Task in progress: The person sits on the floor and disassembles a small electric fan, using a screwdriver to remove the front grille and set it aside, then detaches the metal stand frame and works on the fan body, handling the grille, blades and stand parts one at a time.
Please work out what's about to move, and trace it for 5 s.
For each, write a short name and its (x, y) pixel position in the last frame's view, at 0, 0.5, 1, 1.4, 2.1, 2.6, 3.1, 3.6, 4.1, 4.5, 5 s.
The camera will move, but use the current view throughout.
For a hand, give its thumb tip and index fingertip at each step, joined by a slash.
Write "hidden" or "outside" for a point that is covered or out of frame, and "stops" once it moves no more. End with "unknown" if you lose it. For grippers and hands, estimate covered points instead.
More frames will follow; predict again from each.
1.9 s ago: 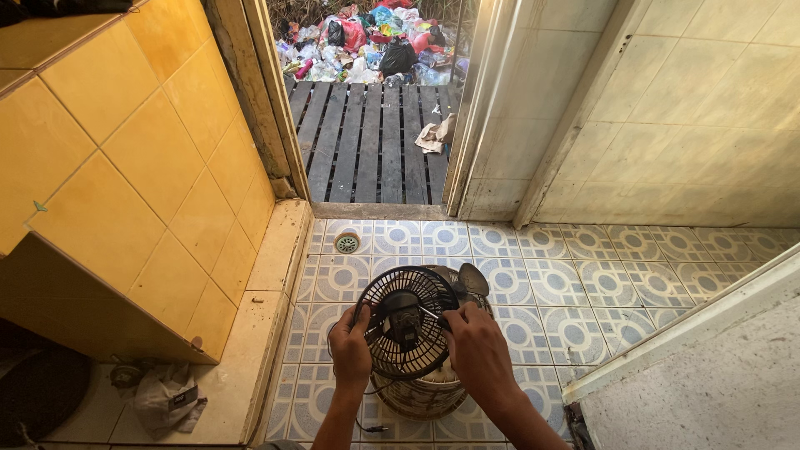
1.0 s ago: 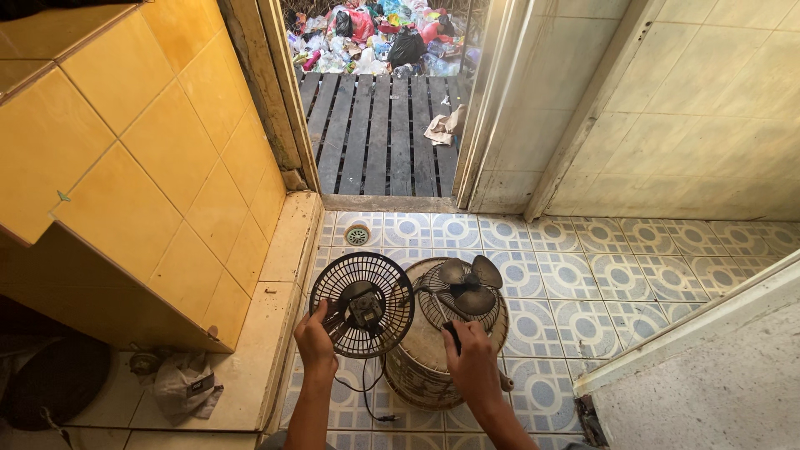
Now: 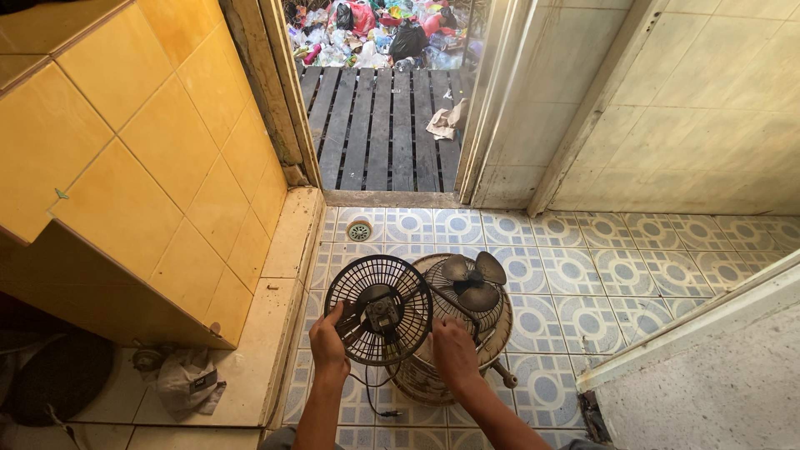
black round fan grille with motor and cord: (379, 310) (376, 306) (379, 306) (400, 311) (419, 332) (419, 332) (386, 310) (377, 302) (390, 294) (411, 308) (414, 312)
black-handled screwdriver: (433, 332) (437, 338) (437, 338) (437, 338) (437, 338) (437, 338) (437, 338) (437, 338) (463, 348) (427, 342) (431, 344)
small black plastic motor cover: (376, 294) (374, 289) (377, 290) (397, 295) (415, 311) (414, 311) (382, 293) (374, 286) (384, 278) (403, 289) (407, 293)
left hand: (336, 304)/(347, 304) (333, 302)/(346, 299) (336, 301)/(347, 301) (356, 299)/(368, 300) (380, 306)/(394, 312) (379, 303)/(394, 312) (340, 294)/(355, 300) (334, 293)/(347, 296) (345, 284)/(360, 287) (370, 294)/(371, 289) (380, 302)/(379, 293)
right hand: (429, 335)/(438, 327) (430, 337)/(435, 331) (481, 325)/(478, 319) (473, 315)/(471, 307) (441, 316)/(425, 297) (437, 324)/(426, 304) (460, 321)/(460, 323) (432, 343)/(439, 338) (465, 359)/(465, 346) (432, 351)/(431, 344) (429, 347)/(426, 344)

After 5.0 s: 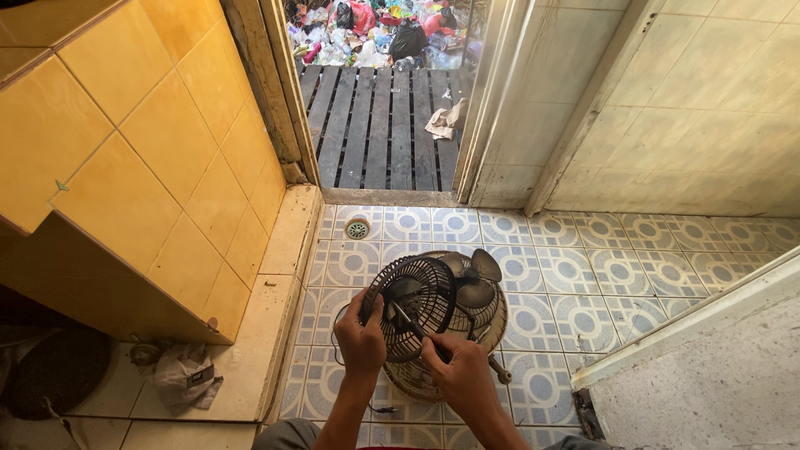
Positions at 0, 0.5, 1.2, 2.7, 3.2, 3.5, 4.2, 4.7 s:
black round fan grille with motor and cord: (410, 307) (411, 307) (428, 303) (421, 306) (420, 306) (420, 305) (376, 298) (381, 302)
black-handled screwdriver: (425, 336) (428, 324) (440, 292) (430, 298) (434, 296) (435, 304) (460, 333) (431, 327)
small black plastic motor cover: (404, 289) (405, 287) (421, 281) (414, 284) (414, 285) (414, 283) hidden hidden
left hand: (376, 297)/(376, 289) (378, 295)/(377, 288) (393, 280)/(398, 280) (385, 283)/(389, 285) (383, 283)/(388, 284) (380, 283)/(385, 284) (334, 283)/(347, 290) (337, 288)/(352, 293)
right hand: (424, 342)/(422, 339) (423, 331)/(428, 319) (434, 302)/(436, 293) (420, 309)/(439, 270) (429, 304)/(438, 294) (446, 305)/(445, 301) (465, 342)/(466, 333) (447, 344)/(444, 323)

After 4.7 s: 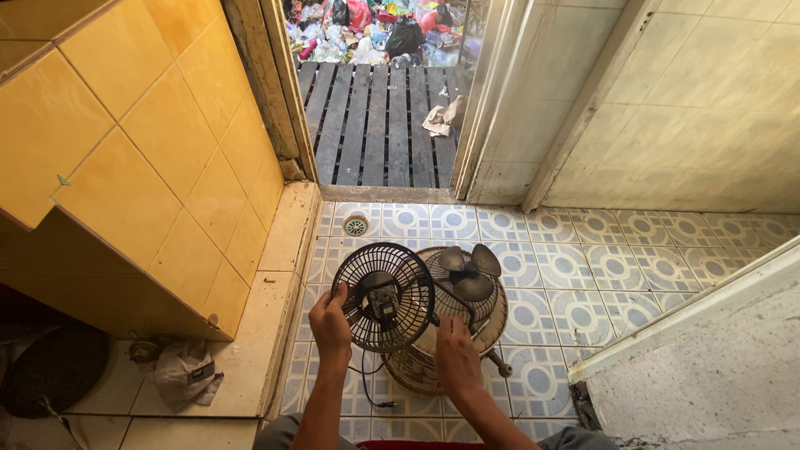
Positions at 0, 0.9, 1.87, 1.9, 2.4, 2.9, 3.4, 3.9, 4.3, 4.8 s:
black round fan grille with motor and cord: (382, 297) (399, 294) (442, 294) (442, 294) (435, 294) (385, 284) (374, 289) (393, 302) (407, 304) (425, 307)
black-handled screwdriver: (435, 321) (437, 343) stops
small black plastic motor cover: hidden (392, 278) (432, 273) (432, 273) (428, 275) (382, 269) (371, 274) (387, 284) (404, 286) (421, 288)
left hand: (338, 284)/(353, 289) (355, 280)/(369, 285) (408, 274)/(405, 272) (409, 273)/(405, 272) (398, 273)/(396, 271) (337, 276)/(348, 275) (329, 283)/(342, 285) (345, 289)/(360, 292) (364, 288)/(374, 287) (382, 288)/(388, 286)
right hand: (447, 339)/(444, 318) (456, 319)/(459, 308) (418, 288)/(425, 285) (419, 288)/(426, 286) (418, 296)/(424, 291) (461, 315)/(463, 314) (427, 322)/(430, 322) (446, 324)/(447, 322) (405, 286)/(427, 278) (406, 294)/(428, 290)

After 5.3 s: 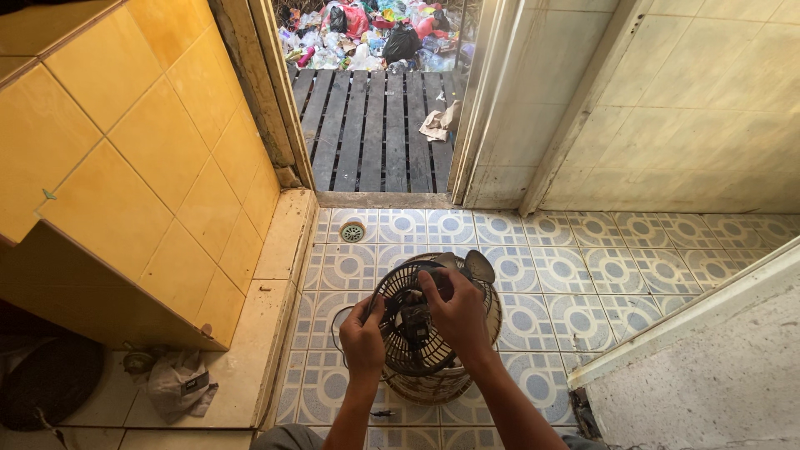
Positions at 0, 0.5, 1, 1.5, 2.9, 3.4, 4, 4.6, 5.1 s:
black round fan grille with motor and cord: (416, 318) (400, 311) (364, 294) (373, 298) (387, 319) (399, 319) (449, 323) (455, 315) (455, 307)
small black plastic motor cover: (436, 284) (465, 289) (429, 339) hidden hidden hidden hidden hidden hidden
left hand: (377, 298)/(380, 293) (352, 294)/(367, 298) (316, 286)/(328, 286) (326, 289)/(339, 288) (406, 310)/(407, 295) (399, 299)/(398, 288) (443, 302)/(450, 297) (452, 285)/(452, 284) (422, 293)/(398, 270)
right hand: (423, 276)/(433, 276) (484, 283)/(466, 286) (414, 336)/(443, 348) (415, 330)/(434, 336) (428, 329)/(425, 336) (440, 329)/(431, 329) (490, 338)/(476, 331) (500, 330)/(486, 327) (500, 323)/(486, 320)

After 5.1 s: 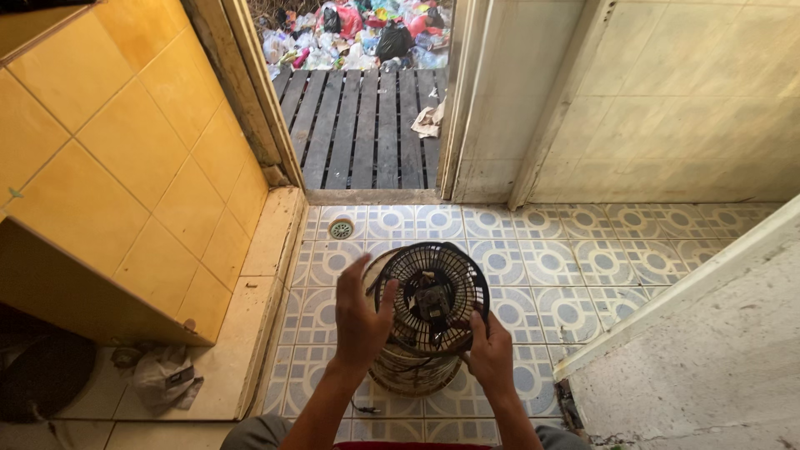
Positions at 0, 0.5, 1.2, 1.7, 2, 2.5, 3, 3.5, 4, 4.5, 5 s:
black round fan grille with motor and cord: (431, 299) (373, 295) (340, 291) (330, 287) (323, 284) (322, 284) (344, 294) (331, 289) (333, 296) (334, 302) (329, 302)
black-handled screwdriver: (388, 348) (388, 348) (388, 348) (388, 348) (388, 348) (385, 337) (374, 337) stops
small black plastic motor cover: hidden hidden hidden (404, 324) hidden hidden hidden (401, 336) (402, 328) (394, 335) (389, 308)
left hand: (390, 284)/(368, 262) (316, 286)/(342, 288) (286, 286)/(315, 285) (279, 286)/(306, 282) (271, 286)/(300, 281) (271, 288)/(299, 283) (291, 293)/(318, 293) (275, 289)/(298, 285) (279, 297)/(304, 294) (283, 304)/(307, 301) (278, 310)/(303, 304)
right hand: (474, 314)/(462, 312) (446, 305)/(429, 308) (422, 352)/(416, 332) (407, 350)/(410, 341) (393, 369)/(409, 344) (391, 352)/(408, 345) (434, 327)/(432, 340) (400, 354)/(411, 346) (427, 346)/(427, 336) (389, 346)/(412, 342) (384, 319)/(390, 309)

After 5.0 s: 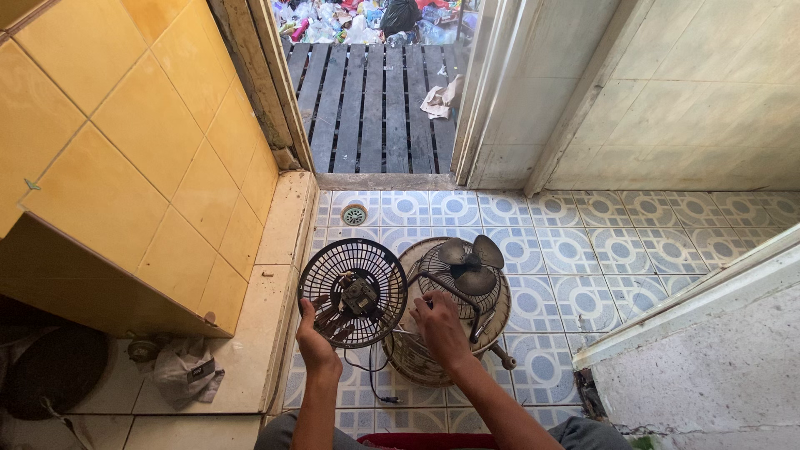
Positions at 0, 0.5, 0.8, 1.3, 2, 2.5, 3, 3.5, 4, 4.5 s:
black round fan grille with motor and cord: (352, 294) (356, 292) (354, 287) (348, 276) (370, 296) (373, 298) (375, 298) (393, 276) (383, 280) (380, 279)
black-handled screwdriver: (410, 334) (410, 334) (410, 334) (434, 320) (491, 308) (492, 290) (450, 338) (441, 354) (466, 325) (482, 302)
left hand: (302, 303)/(326, 295) (304, 299)/(328, 293) (301, 293)/(324, 287) (295, 284)/(319, 276) (320, 295)/(344, 295) (326, 293)/(339, 290) (341, 308)/(353, 310) (369, 283)/(363, 274) (339, 266)/(379, 254) (329, 267)/(360, 260)
right hand: (410, 311)/(415, 301) (423, 344)/(421, 334) (425, 335)/(425, 328) (431, 319)/(433, 315) (486, 300)/(484, 333) (482, 286)/(479, 285) (422, 332)/(417, 331) (416, 343)/(410, 326) (426, 320)/(417, 318) (456, 299)/(466, 294)

